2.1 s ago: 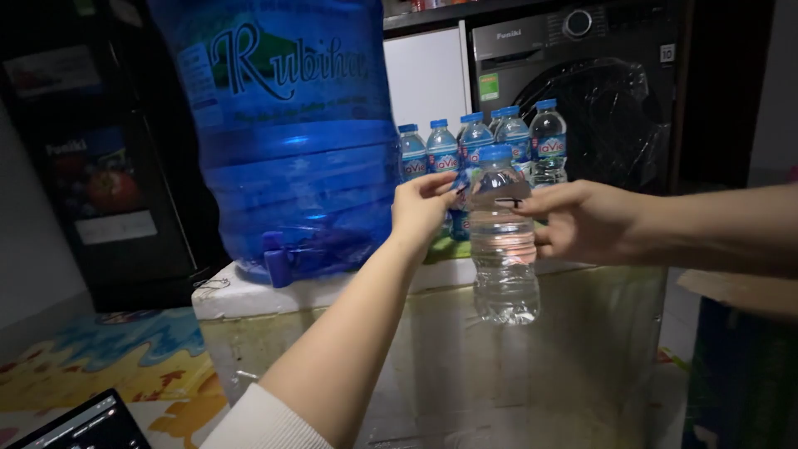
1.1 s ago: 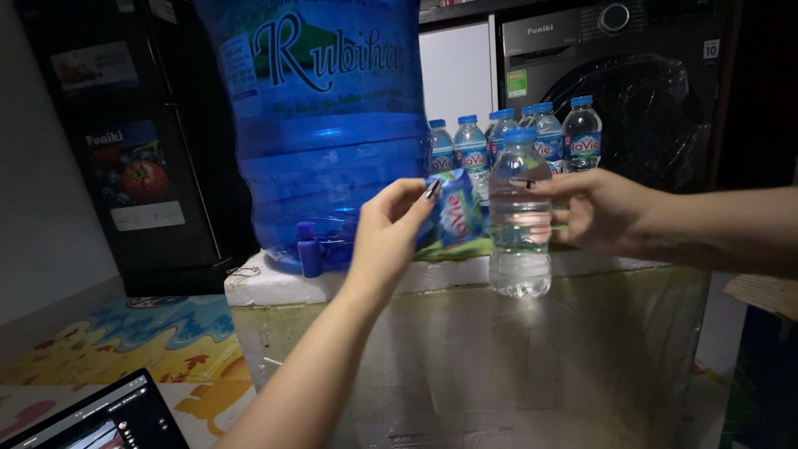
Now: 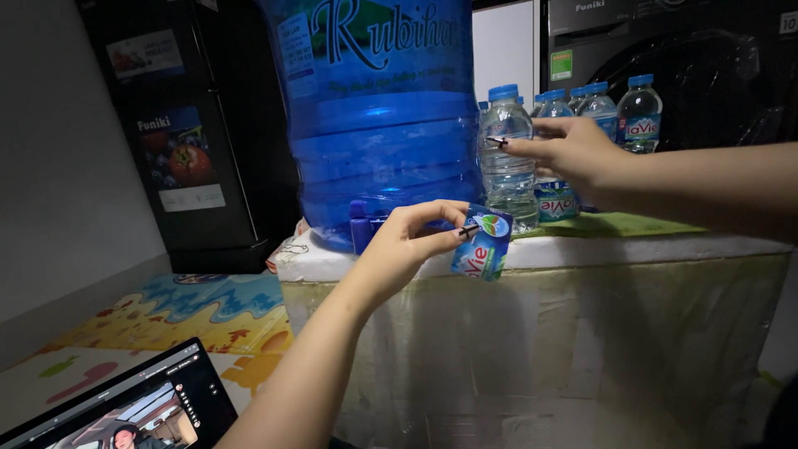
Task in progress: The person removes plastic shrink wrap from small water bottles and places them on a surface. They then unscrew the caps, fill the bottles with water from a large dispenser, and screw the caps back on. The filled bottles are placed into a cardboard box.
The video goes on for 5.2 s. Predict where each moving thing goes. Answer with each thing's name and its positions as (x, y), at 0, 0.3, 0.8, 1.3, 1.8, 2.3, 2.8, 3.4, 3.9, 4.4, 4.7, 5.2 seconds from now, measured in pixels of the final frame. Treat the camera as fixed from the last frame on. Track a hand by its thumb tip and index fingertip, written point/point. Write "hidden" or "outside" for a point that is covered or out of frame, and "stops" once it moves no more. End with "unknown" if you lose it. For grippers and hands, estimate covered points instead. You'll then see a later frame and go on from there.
blue LaVie plastic label: (483, 243) (489, 251) (537, 247) (567, 250) (551, 247) (544, 250) (542, 248) (515, 233) (516, 238) (603, 212) (625, 204) (622, 200)
left hand: (462, 238)/(466, 235) (473, 231)/(478, 226) (495, 216)/(512, 214) (511, 210)/(541, 214) (524, 233)/(526, 227) (511, 243)/(514, 225) (512, 241)/(512, 225) (450, 217)/(452, 209) (453, 218)/(467, 216) (492, 181)/(478, 145) (542, 181)/(490, 178) (536, 182)/(479, 143)
right hand: (505, 146)/(527, 129) (516, 144)/(538, 117) (626, 203)/(525, 213) (594, 219)/(566, 219) (576, 206)/(548, 215) (563, 214)/(550, 230) (563, 218)/(560, 229) (561, 190)/(545, 201) (562, 185)/(533, 191) (620, 132)/(609, 135) (636, 132)/(612, 133) (618, 144)/(598, 149)

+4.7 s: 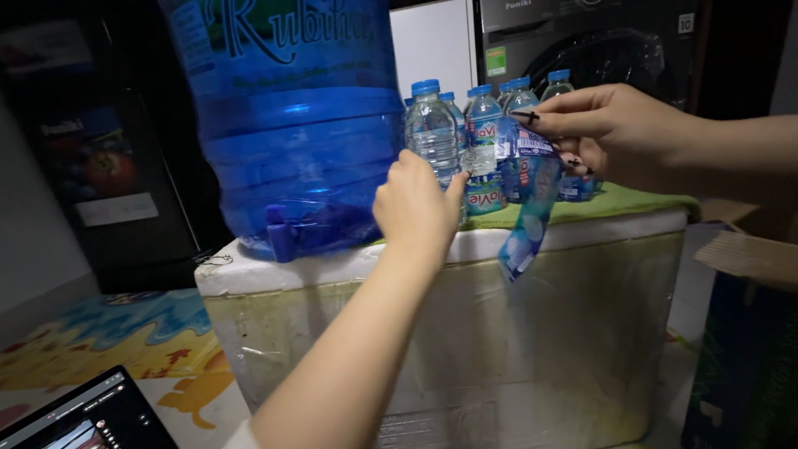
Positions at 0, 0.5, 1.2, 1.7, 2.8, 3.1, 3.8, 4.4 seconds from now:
small clear plastic water bottle: (434, 152) (436, 147) (427, 194) (425, 213) (435, 241) (435, 242) (435, 241) (449, 230)
blue LaVie plastic label: (534, 193) (529, 190) (485, 180) (474, 186) (453, 211) (450, 213) (443, 206) (452, 199)
left hand: (464, 174)/(416, 174) (457, 176)/(403, 140) (413, 187)/(432, 177) (435, 220)/(440, 209) (408, 206)/(454, 211) (414, 205)/(454, 206) (410, 205)/(447, 205) (424, 195)/(456, 205)
right hand: (537, 126)/(519, 128) (522, 138)/(507, 143) (488, 150)/(473, 152) (479, 161)/(465, 166) (457, 187)/(446, 189) (452, 186)/(445, 189) (463, 185)/(459, 180) (485, 191)/(473, 199)

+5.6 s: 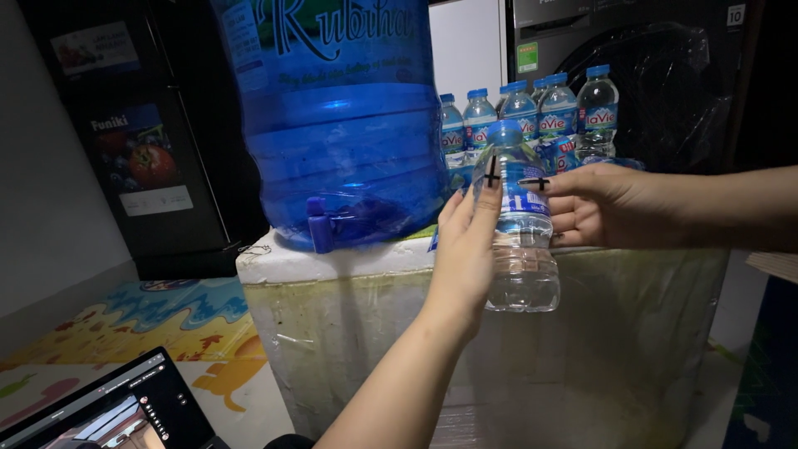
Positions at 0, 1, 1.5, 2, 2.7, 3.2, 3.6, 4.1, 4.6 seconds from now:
small clear plastic water bottle: (516, 222) (526, 219) (521, 249) (520, 262) (516, 269) (514, 263) (509, 262) stops
blue LaVie plastic label: (517, 196) (482, 207) (484, 231) (503, 234) (501, 242) stops
left hand: (488, 183)/(498, 176) (367, 238)/(382, 213) (455, 248)/(452, 210) (448, 242)/(452, 220) (460, 227)/(458, 222) (471, 219)/(468, 210) (474, 217)/(474, 210) (478, 224)/(475, 213) (488, 219)/(456, 189)
right hand: (540, 189)/(515, 207) (551, 176)/(516, 189) (538, 208)/(521, 220) (539, 214)/(518, 225) (526, 220)/(504, 228) (525, 223)/(501, 228) (520, 225)/(495, 229) (516, 230)/(493, 242) (518, 229)/(504, 237)

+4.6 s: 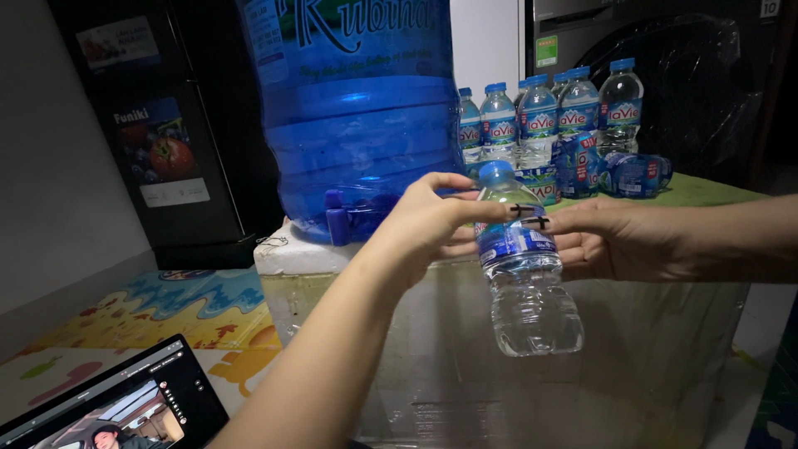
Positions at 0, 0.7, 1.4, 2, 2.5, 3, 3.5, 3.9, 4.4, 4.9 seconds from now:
small clear plastic water bottle: (524, 259) (517, 257) (522, 258) (548, 243) (585, 141) (633, 90) (587, 91) (563, 61) (523, 62) (479, 109)
blue LaVie plastic label: (515, 236) (509, 232) (515, 230) (541, 211) (581, 129) (632, 66) (587, 74) (565, 50) (522, 46) (480, 100)
left hand: (509, 214)/(474, 184) (512, 214)/(473, 184) (526, 174)/(524, 187) (506, 141)/(542, 143) (577, 50)/(527, 65) (667, 102)/(583, 109) (613, 121)/(554, 94) (508, 83)/(530, 91) (507, 166)/(506, 169) (554, 137)/(546, 159)
right hand: (538, 225)/(522, 233) (532, 228)/(501, 238) (517, 235)/(520, 240) (586, 219)/(504, 219) (586, 222)/(550, 195) (598, 169)/(581, 163) (558, 165)/(575, 142) (561, 124)/(569, 107) (518, 98)/(555, 76) (471, 144)/(493, 135)

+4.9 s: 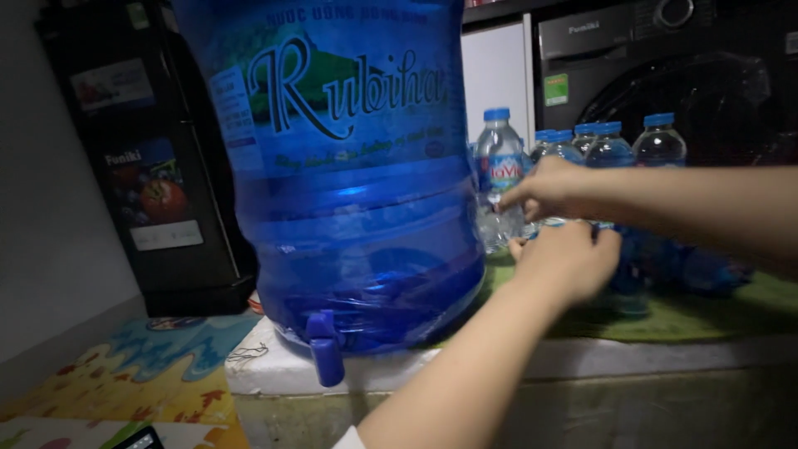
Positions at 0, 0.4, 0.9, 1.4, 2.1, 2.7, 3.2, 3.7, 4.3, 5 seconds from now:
small clear plastic water bottle: (501, 181) (493, 201) (495, 203) (499, 212) stops
blue LaVie plastic label: (503, 171) (495, 195) (496, 203) stops
small clear plastic water bottle: hidden hidden hidden hidden hidden outside outside outside outside (699, 336)
blue bottle cap: hidden hidden hidden hidden hidden hidden hidden outside outside (643, 185)
left hand: (607, 230)/(589, 243) (592, 233)/(586, 251) (583, 238)/(574, 255) (622, 149)/(592, 186) outside outside outside outside outside (642, 181)/(631, 172)
right hand: (489, 212)/(514, 197) (493, 235)/(517, 224) (500, 241)/(519, 227) (766, 143)/(764, 114) outside outside outside outside outside (731, 345)/(665, 292)

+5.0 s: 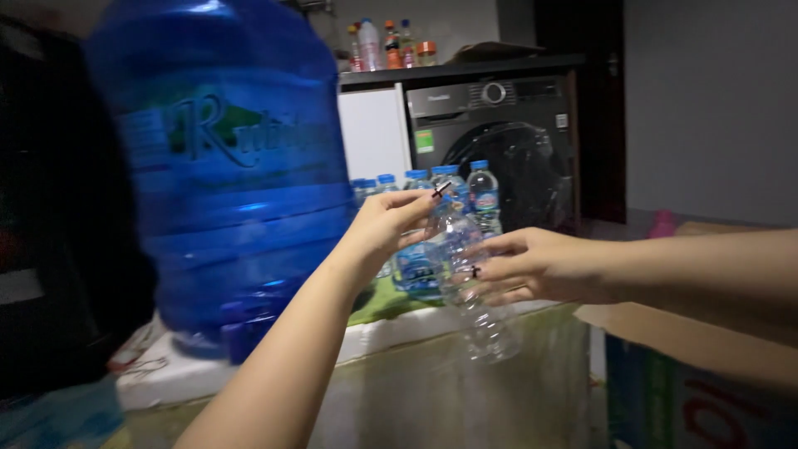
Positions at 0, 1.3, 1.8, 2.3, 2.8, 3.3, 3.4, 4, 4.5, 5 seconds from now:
small clear plastic water bottle: (471, 281) (396, 344) (433, 368) (451, 376) (399, 415) outside outside outside outside (258, 448)
blue bottle cap: (441, 200) (384, 258) (391, 279) (382, 289) (377, 299) stops
left hand: (436, 196)/(438, 193) (378, 252)/(387, 239) (401, 258)/(384, 271) (389, 297)/(383, 288) (338, 305)/(363, 282) (212, 321)/(210, 296) (222, 321)/(219, 300) (239, 304)/(239, 301) (244, 298)/(241, 294) (239, 301)/(234, 293)
right hand: (473, 275)/(457, 260) (389, 330)/(390, 319) (418, 352)/(431, 338) (435, 361)/(444, 357) (387, 399)/(393, 380) outside/(291, 424) outside/(279, 426) (233, 448)/(254, 410) (236, 448)/(253, 411) (243, 441)/(256, 400)

